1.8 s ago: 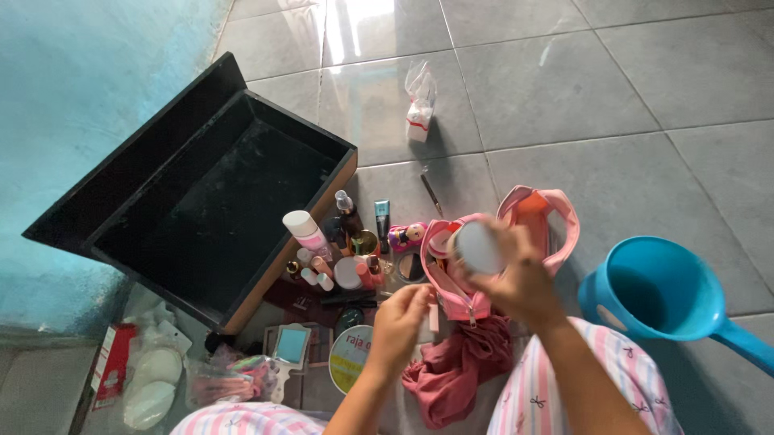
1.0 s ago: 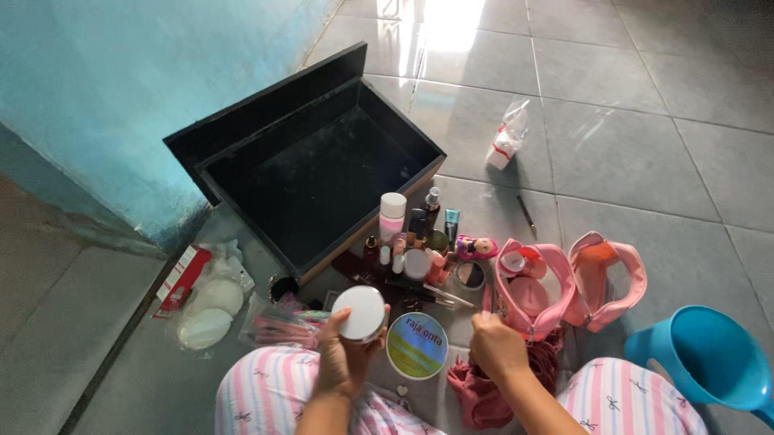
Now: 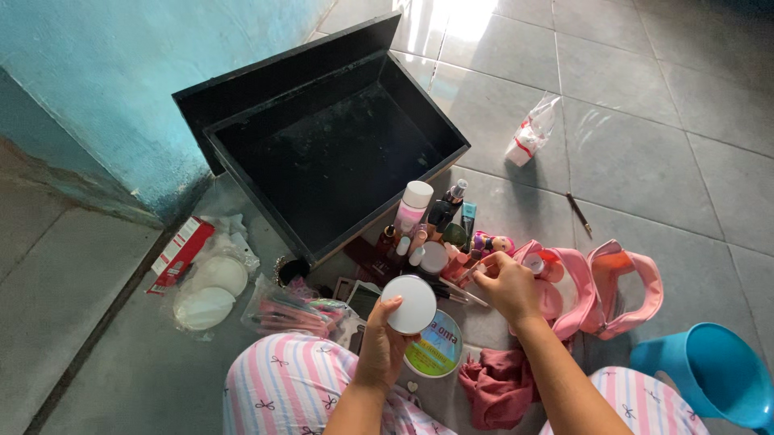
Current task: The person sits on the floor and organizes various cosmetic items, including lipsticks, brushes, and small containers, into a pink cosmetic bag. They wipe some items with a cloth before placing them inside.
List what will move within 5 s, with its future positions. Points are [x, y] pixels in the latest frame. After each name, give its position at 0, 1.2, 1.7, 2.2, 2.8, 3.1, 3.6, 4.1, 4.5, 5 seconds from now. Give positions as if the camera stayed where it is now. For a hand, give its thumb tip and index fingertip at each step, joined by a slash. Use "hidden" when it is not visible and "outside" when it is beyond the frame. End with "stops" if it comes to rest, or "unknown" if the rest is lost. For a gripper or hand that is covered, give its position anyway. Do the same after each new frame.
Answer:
round white compact: [409, 304] [436, 340] [433, 345] [435, 351] [429, 368] [442, 377] [461, 375] [467, 374] [462, 369] [448, 373]
dusty pink cloth: [499, 387] [520, 345] [476, 367] [483, 364] [444, 334] [442, 340] [476, 391] stops
left hand: [393, 299]/[405, 293] [405, 305]/[444, 318] [402, 312]/[446, 331] [415, 321]/[450, 344] [413, 328]/[444, 341] [428, 331]/[457, 346] [453, 351]/[460, 338] [445, 350]/[456, 348] [442, 360]/[446, 351] [443, 346]/[455, 345]
right hand: [474, 270]/[484, 263] [523, 343]/[517, 324] [442, 393]/[437, 366] [436, 401]/[429, 372] [444, 375]/[442, 339] [456, 365]/[448, 336] [475, 348]/[463, 340] [480, 335]/[462, 342] [479, 334]/[460, 341] [468, 356]/[465, 340]

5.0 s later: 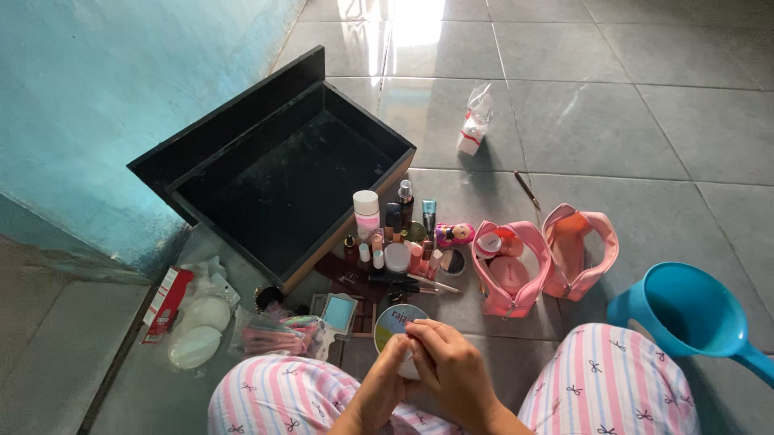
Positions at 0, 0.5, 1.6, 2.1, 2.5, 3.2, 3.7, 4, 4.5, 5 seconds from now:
round white compact: [410, 361] [425, 351] [435, 300] [416, 324] [406, 308] stops
dusty pink cloth: [453, 371] [455, 368] [506, 331] [531, 317] [524, 318] [494, 380] [497, 368] [492, 369] [504, 362] [454, 344]
round pink compact: [507, 273] [507, 273] [507, 273] [507, 273] [507, 273] [507, 273] [502, 276] [498, 278] [491, 283] [426, 352]
left hand: [404, 338]/[422, 335] [397, 331]/[429, 334] [435, 297]/[419, 299] [410, 316]/[400, 296] [432, 356]/[448, 325] [483, 281]/[491, 272] [518, 279]/[516, 272] [517, 281]/[514, 274] [473, 282]/[474, 267] [390, 310]/[429, 314]
right hand: [413, 340]/[412, 326] [447, 319]/[430, 322] [537, 274]/[516, 271] [569, 263]/[549, 258] [559, 268]/[540, 263] [460, 353]/[466, 349] [451, 359]/[455, 352] [451, 354]/[454, 347] [469, 312]/[464, 295] [441, 332]/[433, 326]

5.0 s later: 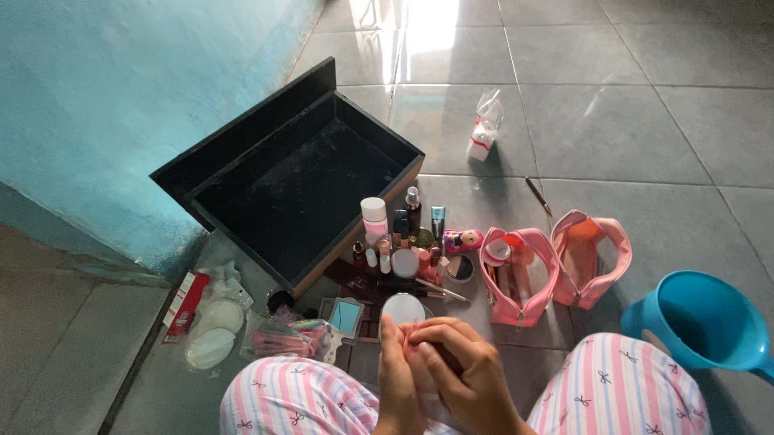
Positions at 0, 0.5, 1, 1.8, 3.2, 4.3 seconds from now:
dusty pink cloth: [443, 355] [451, 370] [459, 346] [464, 399] [518, 375] [491, 396]
round pink compact: [420, 362] [445, 373] [435, 355] [444, 354] [403, 315] [403, 315]
left hand: [384, 320]/[423, 324] [423, 342]/[452, 351] [383, 309]/[432, 322] [422, 333]/[433, 348] [453, 267]/[449, 261] [524, 297]/[534, 279]
right hand: [429, 343]/[423, 337] [449, 330]/[435, 331] [465, 318]/[452, 304] [459, 332]/[438, 344] [528, 306]/[515, 319] [465, 350]/[471, 351]

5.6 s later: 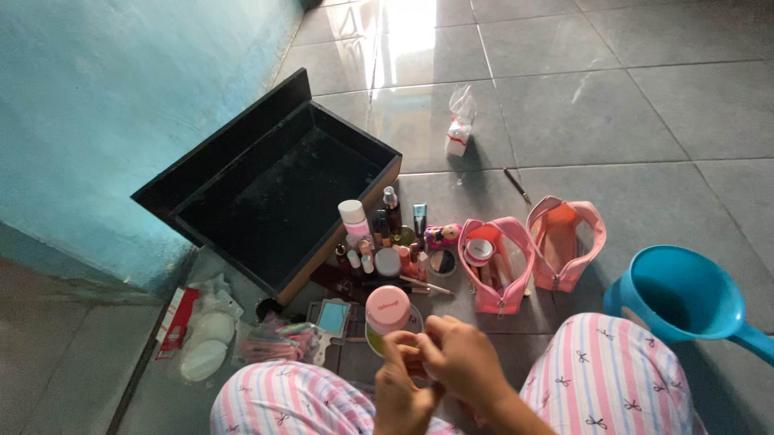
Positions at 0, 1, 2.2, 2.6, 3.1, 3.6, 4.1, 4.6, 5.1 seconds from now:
dusty pink cloth: [457, 393] [472, 362] [480, 384] stops
small peach jar: [410, 355] [438, 343] [427, 329] [418, 334] [405, 330] [402, 336] [400, 330] [382, 300] [386, 300]
left hand: [446, 376]/[416, 339] [431, 360]/[427, 328] [421, 338]/[426, 325] [403, 335]/[414, 326] [398, 352]/[379, 314] [396, 357]/[386, 325] [385, 349]/[375, 323] [379, 355]/[371, 325] [384, 345]/[375, 348]
right hand: [423, 339]/[430, 342] [464, 301]/[451, 311] [439, 325]/[432, 319] [430, 338]/[419, 317] [411, 326]/[408, 323] [410, 324]/[404, 335] [415, 319]/[403, 314] [376, 313]/[378, 280] [480, 250]/[482, 254]

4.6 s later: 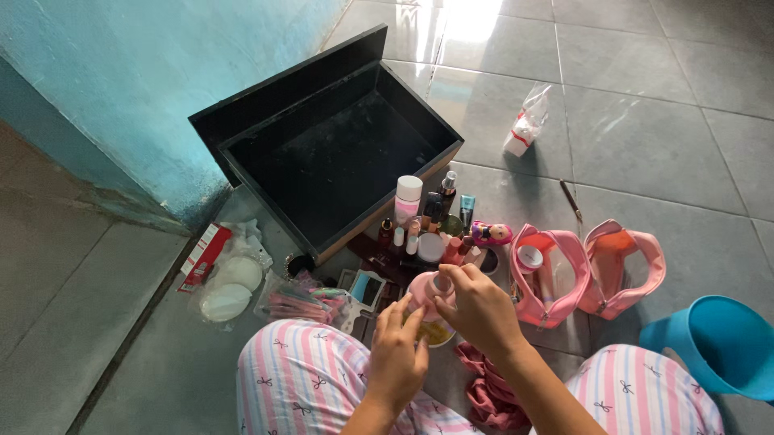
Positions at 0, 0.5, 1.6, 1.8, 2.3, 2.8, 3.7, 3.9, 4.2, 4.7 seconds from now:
dusty pink cloth: [493, 387] [493, 387] [493, 387] [493, 387] [507, 369] [522, 316] [518, 349] [550, 290] [522, 357] [514, 359]
white cream jar with pink label: [528, 257] [528, 257] [521, 298] [507, 298] [480, 293] [495, 307] [500, 319] [489, 293] [503, 311] hidden
left hand: [424, 339]/[420, 308] [431, 331]/[421, 332] [516, 294]/[522, 293] [490, 290]/[505, 293] [461, 285]/[484, 280] [472, 294]/[504, 281] [476, 296]/[495, 273] [472, 286]/[511, 284] [471, 294]/[512, 300] [496, 310]/[509, 312]
right hand: [433, 298]/[441, 266] [539, 259]/[538, 263] [546, 286]/[526, 286] [533, 292]/[523, 285] [531, 333]/[530, 338] [518, 331]/[514, 328] [523, 309]/[511, 286] [498, 338]/[489, 306] [533, 311]/[517, 282] [515, 310]/[496, 290]

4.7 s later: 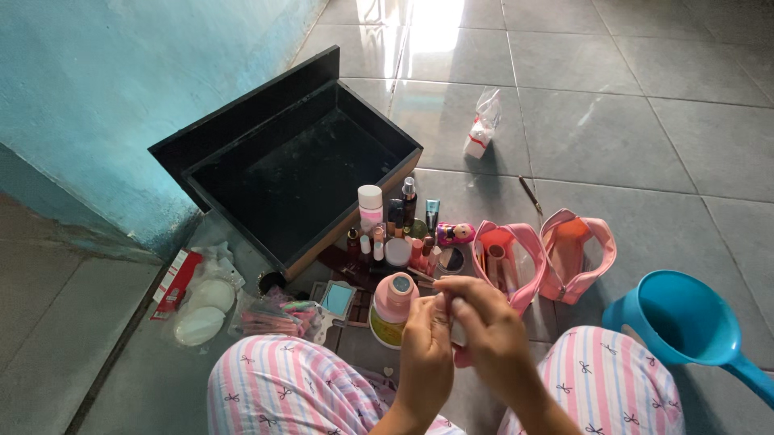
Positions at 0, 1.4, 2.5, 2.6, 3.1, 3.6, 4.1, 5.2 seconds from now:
dusty pink cloth: [463, 350] [489, 387] [489, 387] [489, 387] [489, 387] [489, 387] [486, 349] [464, 304]
white cream jar with pink label: hidden [446, 303] [429, 302] stops
long grey cosmetic tube: hidden hidden hidden hidden [506, 262] [452, 279] [434, 289] [452, 323]
left hand: [441, 305]/[457, 306] [441, 310]/[457, 323] [459, 305]/[454, 294] [462, 303]/[456, 292] [471, 300]/[476, 292] [437, 310]/[452, 307] [424, 336]/[437, 323] [454, 344]/[456, 355]
right hand: [459, 303]/[441, 286] [451, 315]/[446, 289] [499, 266]/[502, 265] [494, 277]/[504, 272] [504, 270]/[507, 242] [468, 338]/[469, 323] [517, 310]/[502, 300] [453, 292]/[488, 254]

